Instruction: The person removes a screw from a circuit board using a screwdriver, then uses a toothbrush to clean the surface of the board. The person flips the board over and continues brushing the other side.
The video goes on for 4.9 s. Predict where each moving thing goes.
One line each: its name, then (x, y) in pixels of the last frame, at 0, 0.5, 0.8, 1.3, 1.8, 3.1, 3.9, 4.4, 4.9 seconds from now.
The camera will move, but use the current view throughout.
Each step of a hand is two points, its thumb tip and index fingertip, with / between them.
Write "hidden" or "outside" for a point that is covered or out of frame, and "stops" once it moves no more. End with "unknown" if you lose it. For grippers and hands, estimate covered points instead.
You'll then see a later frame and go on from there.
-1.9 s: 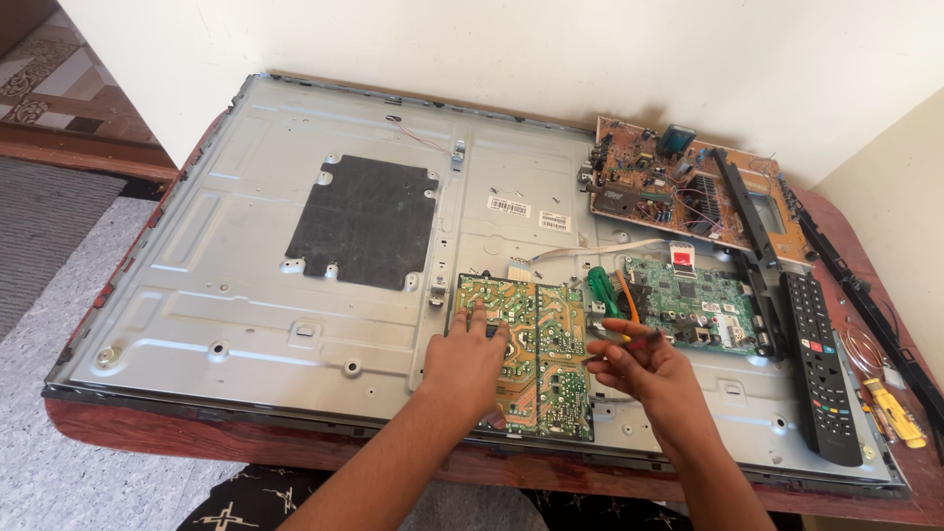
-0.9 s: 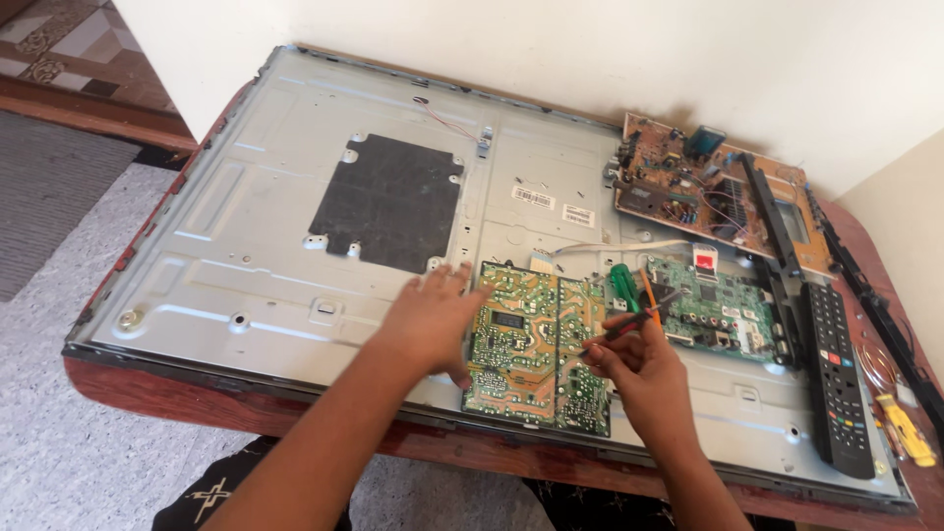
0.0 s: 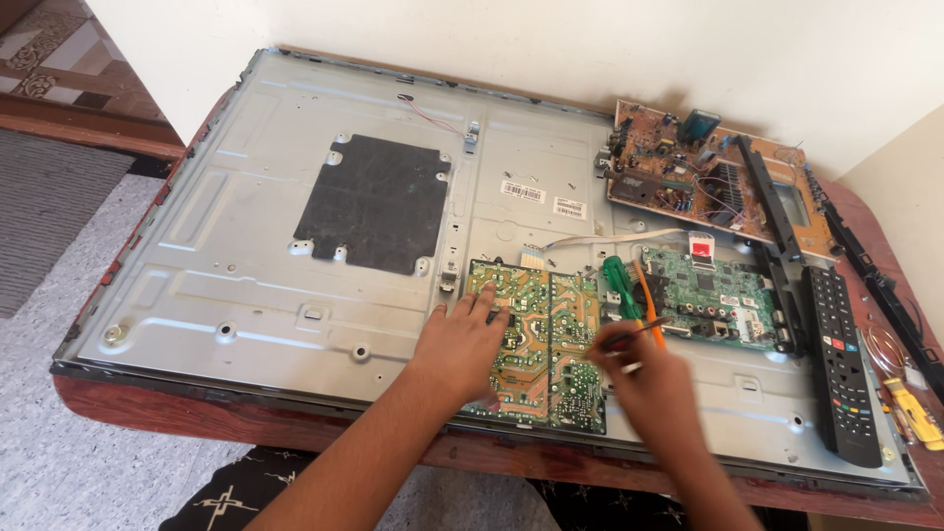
small red and black screwdriver: (631, 336) (648, 335) (628, 335) (625, 337) (616, 328) (623, 339) (608, 287) (598, 263) (612, 280)
left hand: (489, 416)/(502, 307) (510, 416)/(509, 304) (509, 417)/(508, 305) (509, 419)/(510, 305) (509, 417)/(508, 306) stops
right hand: (591, 353)/(600, 345) (615, 354)/(622, 344) (602, 362)/(609, 350) (604, 353)/(610, 343) (603, 349)/(609, 339) (598, 355)/(608, 341) (586, 293)/(594, 286) (587, 286)/(596, 278) (588, 284)/(588, 278)

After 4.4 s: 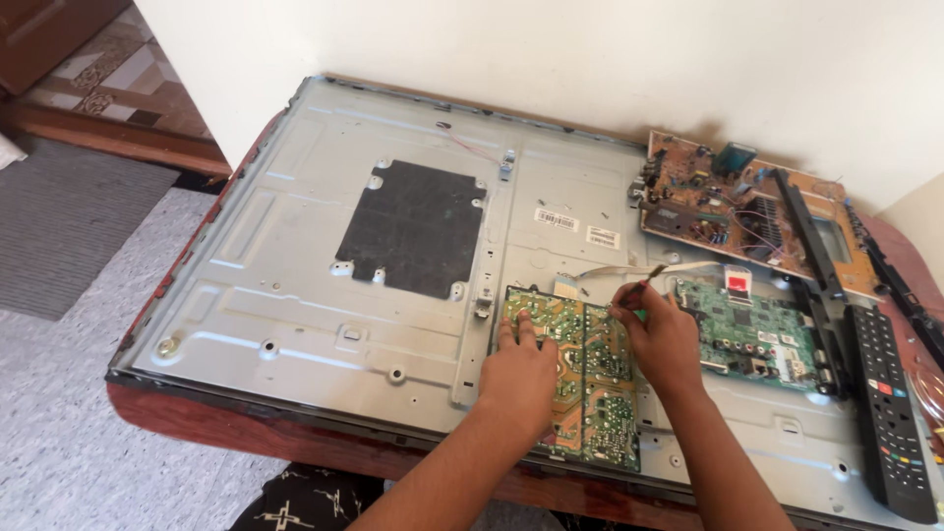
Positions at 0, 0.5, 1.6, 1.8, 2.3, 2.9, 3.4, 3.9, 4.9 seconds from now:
small red and black screwdriver: (636, 294) (651, 312) (650, 315) (646, 309) (635, 299) (635, 306) (627, 305) (635, 295) (693, 345)
left hand: (550, 442)/(544, 343) (548, 441)/(542, 347) (546, 441)/(541, 346) (547, 438)/(543, 347) (549, 435)/(545, 345) (546, 438)/(541, 344) (546, 439)/(542, 347) (570, 418)/(546, 340) (556, 429)/(548, 346)
right hand: (624, 316)/(633, 309) (626, 314)/(625, 308) (627, 327)/(636, 319) (625, 322)/(634, 315) (618, 316)/(625, 307) (613, 319)/(629, 300) (617, 318)/(624, 309) (618, 319)/(628, 311) (659, 373)/(668, 358)

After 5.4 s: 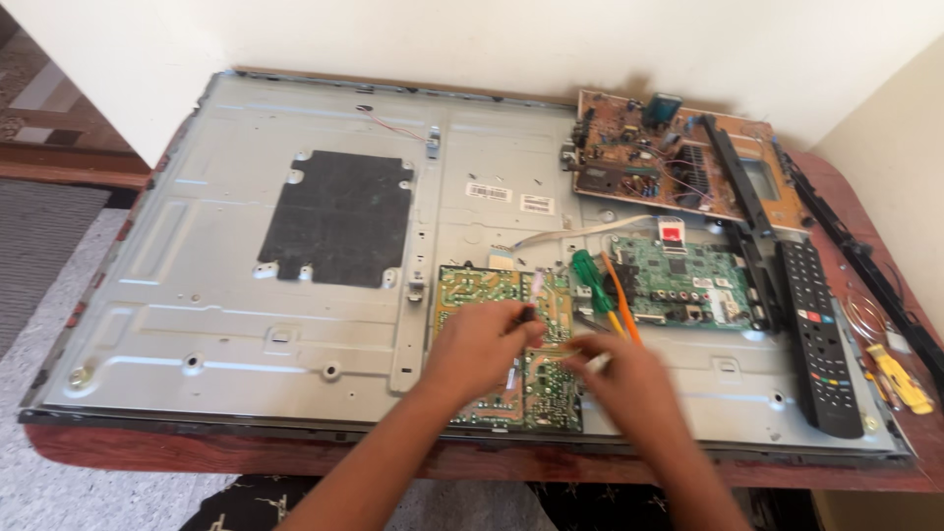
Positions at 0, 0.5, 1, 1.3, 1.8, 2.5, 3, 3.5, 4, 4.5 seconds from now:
small red and black screwdriver: (528, 317) (507, 330) (507, 337) (507, 337) (503, 337) (506, 333) (517, 325) (557, 333) (539, 327) (534, 330)
orange toothbrush: (625, 313) (631, 319) (569, 361) (579, 341) (601, 333) (698, 364) (679, 406) stops
left hand: (541, 327)/(535, 334) (519, 339)/(512, 346) (517, 347)/(506, 350) (517, 346)/(507, 351) (516, 344)/(509, 345) (517, 344)/(508, 346) (532, 315)/(529, 317) (551, 354)/(544, 303) (507, 421)/(495, 315) (510, 422)/(497, 315)
right hand: (568, 364)/(574, 346) (636, 363)/(643, 328) (583, 406)/(559, 345) (595, 398)/(575, 334) (600, 394)/(589, 331) (657, 381)/(662, 393) (628, 336)/(632, 311) (544, 353)/(544, 349) (529, 343)/(528, 332) (527, 347)/(539, 319)

